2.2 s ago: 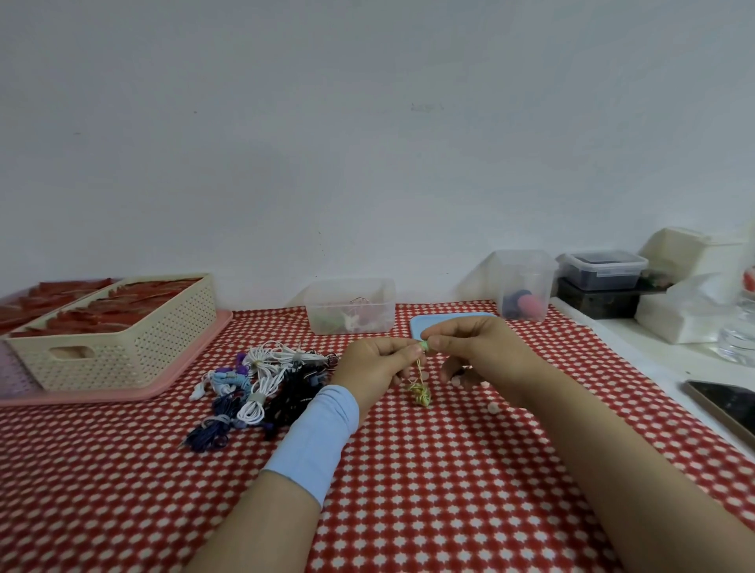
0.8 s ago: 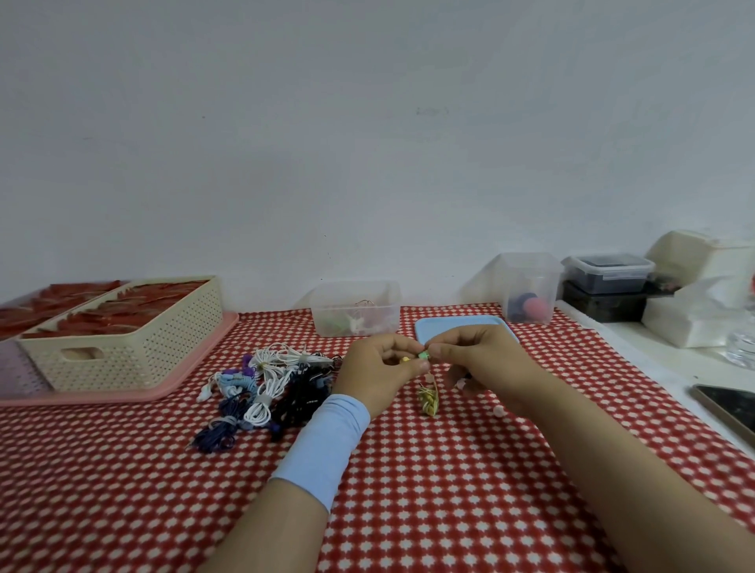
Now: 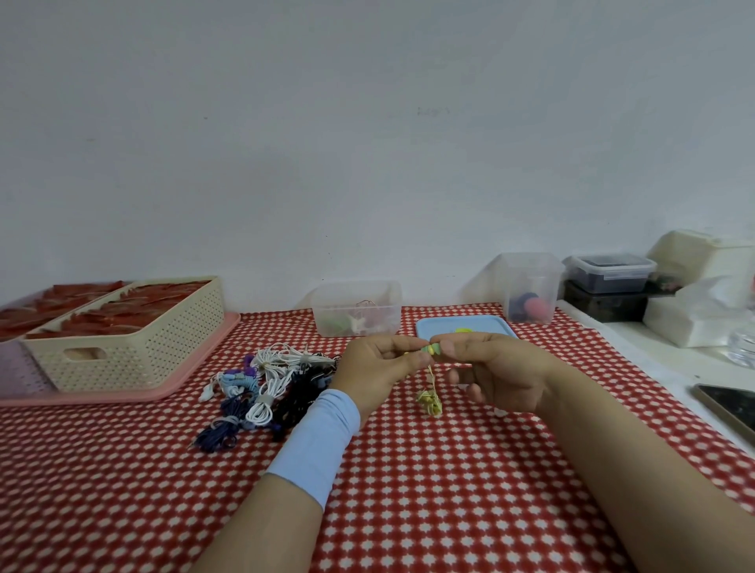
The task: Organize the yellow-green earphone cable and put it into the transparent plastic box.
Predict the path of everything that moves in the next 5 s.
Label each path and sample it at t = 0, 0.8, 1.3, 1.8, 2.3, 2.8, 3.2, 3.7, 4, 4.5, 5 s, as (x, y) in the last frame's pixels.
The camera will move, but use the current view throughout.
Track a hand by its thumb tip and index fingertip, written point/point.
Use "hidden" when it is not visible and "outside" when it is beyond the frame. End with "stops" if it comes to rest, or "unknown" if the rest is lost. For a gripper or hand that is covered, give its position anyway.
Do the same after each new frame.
yellow-green earphone cable: (431, 401) (427, 397) (429, 398) (434, 401) (429, 398) (425, 394) (422, 388) (421, 393) (423, 395) (423, 397) (432, 401)
green ear tip: (435, 348) (428, 351) (428, 353) (427, 363) hidden hidden hidden hidden hidden hidden hidden
green ear tip: hidden hidden (520, 391) (491, 379) (461, 366) (430, 353) (429, 341) stops
left hand: (429, 358)/(429, 344) (428, 359)/(426, 348) (424, 358)/(420, 353) (427, 369)/(433, 357) (417, 368)/(411, 349) (409, 361)/(418, 349) (409, 330)/(413, 329) (417, 343)/(428, 337) (418, 347)/(430, 341) (423, 350)/(434, 357) (420, 344)/(430, 350)
right hand: (436, 350)/(422, 353) (433, 351)/(424, 349) (489, 362)/(484, 362) (499, 385)/(497, 384) (443, 367)/(444, 373) (434, 345)/(430, 350) (434, 335)/(425, 338) (435, 332)/(423, 334) (432, 339)/(420, 343) (434, 344)/(418, 348) (436, 335)/(426, 341)

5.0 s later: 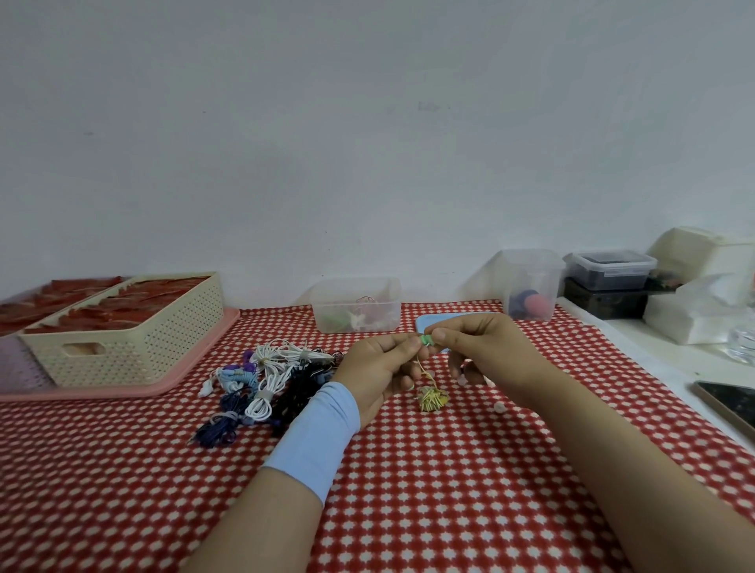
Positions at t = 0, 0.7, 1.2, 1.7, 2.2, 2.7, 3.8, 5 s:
left hand: (420, 340)/(430, 346) (423, 350)/(433, 353) (421, 348)/(427, 343) (422, 346)/(429, 345) (420, 346)/(430, 346) (420, 346)/(429, 351) (422, 346)/(429, 343) (424, 356)/(433, 354)
right hand: (436, 331)/(426, 337) (433, 341)/(423, 347) (431, 346)/(426, 340) (432, 345)/(429, 340) (434, 334)/(423, 325) (433, 334)/(421, 341) (435, 333)/(425, 338) (434, 347)/(421, 355)

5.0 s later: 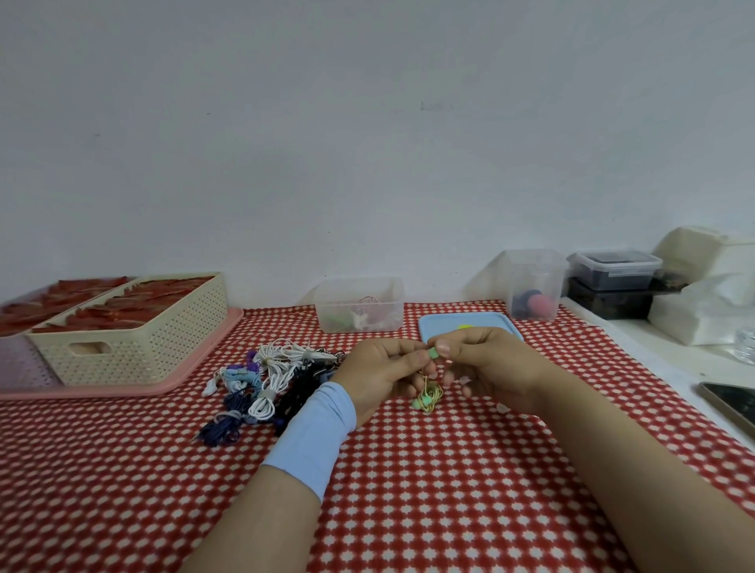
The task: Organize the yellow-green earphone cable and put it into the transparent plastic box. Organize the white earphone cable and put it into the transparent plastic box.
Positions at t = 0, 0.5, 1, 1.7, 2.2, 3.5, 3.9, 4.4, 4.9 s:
yellow-green earphone cable: (428, 397) (426, 397) (422, 393) (418, 349) (390, 287) (376, 300) stops
white earphone cable: hidden hidden hidden hidden hidden (294, 354) (285, 313) (291, 282) (263, 291)
green ear tip: (418, 404) (416, 402) (410, 390) (397, 360) (366, 298) hidden hidden hidden hidden
green ear tip: (433, 352) (430, 351) (423, 336) (377, 323) (344, 276) hidden hidden hidden hidden
left hand: (426, 356)/(436, 355) (424, 355)/(434, 352) (417, 345)/(425, 340) (390, 331)/(381, 318) (353, 285)/(349, 270) (294, 335)/(309, 336) (287, 315)/(293, 304) (267, 273)/(274, 254) (234, 281)/(260, 278)
right hand: (436, 347)/(423, 355) (432, 350)/(419, 353) (435, 337)/(424, 337) (414, 348)/(413, 359) (389, 286)/(390, 284) (304, 350)/(322, 352) (296, 313)/(302, 317) (285, 308)/(295, 315) (286, 313)/(280, 312)

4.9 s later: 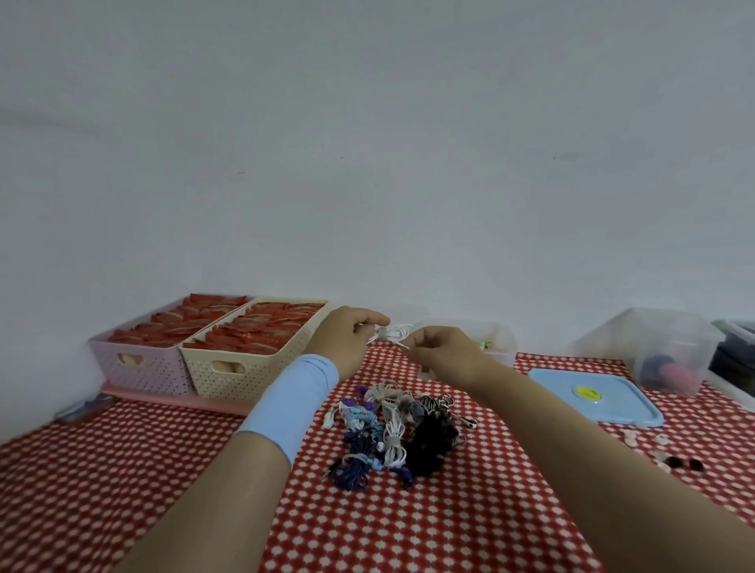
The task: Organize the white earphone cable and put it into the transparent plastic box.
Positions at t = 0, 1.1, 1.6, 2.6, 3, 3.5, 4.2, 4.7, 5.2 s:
white earphone cable: (390, 334) (491, 431) (505, 430) (536, 428) (545, 447) (550, 470) (546, 470) (545, 467) (546, 474)
white ear tip: (559, 472) (559, 472) (561, 448) (564, 402) (565, 406) (565, 412) (565, 423) stops
left hand: (366, 322)/(388, 320) (497, 425)/(497, 431) (545, 436)/(554, 436) (551, 403)/(559, 396) (556, 411)/(571, 405) (560, 417)/(570, 416) (559, 423)/(563, 421) (550, 416)/(559, 420) (552, 417)/(563, 421)
right hand: (410, 358)/(405, 357) (566, 420)/(554, 419) (559, 472)/(550, 462) (573, 400)/(559, 404) (573, 403)/(556, 408) (570, 413)/(552, 414) (569, 419)/(556, 423) (575, 414)/(560, 410) (577, 410)/(563, 415)

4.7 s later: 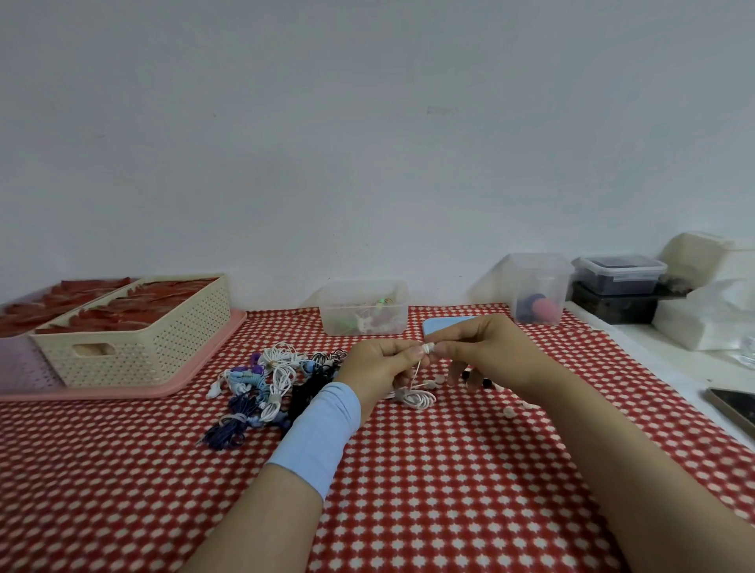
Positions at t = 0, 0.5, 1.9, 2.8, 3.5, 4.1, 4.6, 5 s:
white earphone cable: (414, 397) (413, 401) (417, 403) (424, 405) (437, 418) (435, 418) (421, 407) (423, 407)
white ear tip: (431, 347) (429, 348) (431, 349) (437, 354) (450, 417) (463, 439) stops
white ear tip: (510, 412) (510, 412) (510, 412) (510, 412) hidden hidden (438, 346) (434, 346)
left hand: (420, 351)/(429, 354) (421, 351)/(430, 354) (426, 356)/(428, 346) (430, 358)/(435, 353) (450, 401)/(449, 403) (448, 397)/(444, 399) (420, 347)/(432, 339) (428, 347)/(438, 344)
right hand: (436, 344)/(425, 343) (434, 340)/(424, 346) (435, 349)/(429, 342) (440, 353)/(428, 358) (495, 415)/(487, 405) (447, 389)/(440, 389) (441, 346)/(437, 350) (437, 346)/(430, 349)

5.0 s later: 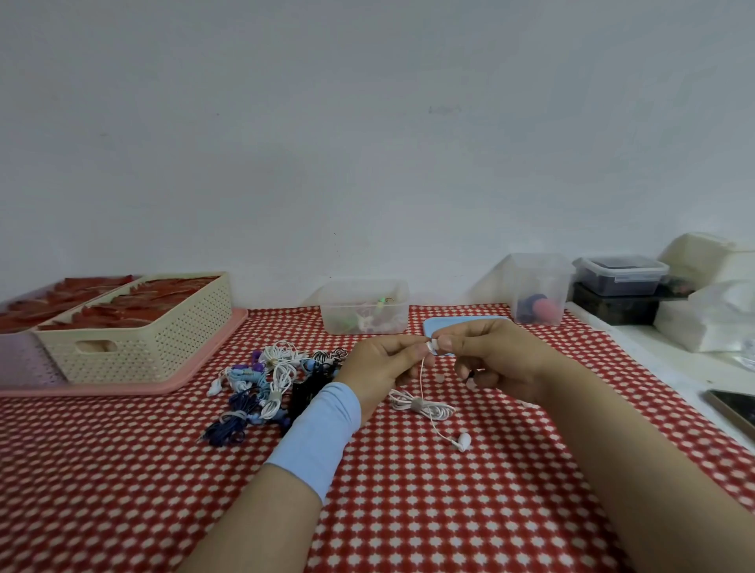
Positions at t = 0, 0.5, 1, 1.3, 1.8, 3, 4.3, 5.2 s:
white earphone cable: (422, 405) (423, 406) (423, 403) (424, 405) (422, 406) (422, 406) (418, 354) (411, 311)
left hand: (428, 346)/(438, 343) (432, 353)/(440, 358) (420, 344)/(430, 346) (422, 348)/(432, 350) (422, 353)/(426, 348) (427, 352)/(430, 348) (406, 352)/(417, 344) (408, 322)/(407, 304)
right hand: (437, 345)/(430, 348) (437, 358)/(430, 361) (434, 338)/(425, 337) (432, 350)/(427, 340) (427, 352)/(426, 346) (435, 348)/(423, 347) (415, 376)/(414, 368) (412, 343)/(411, 359)

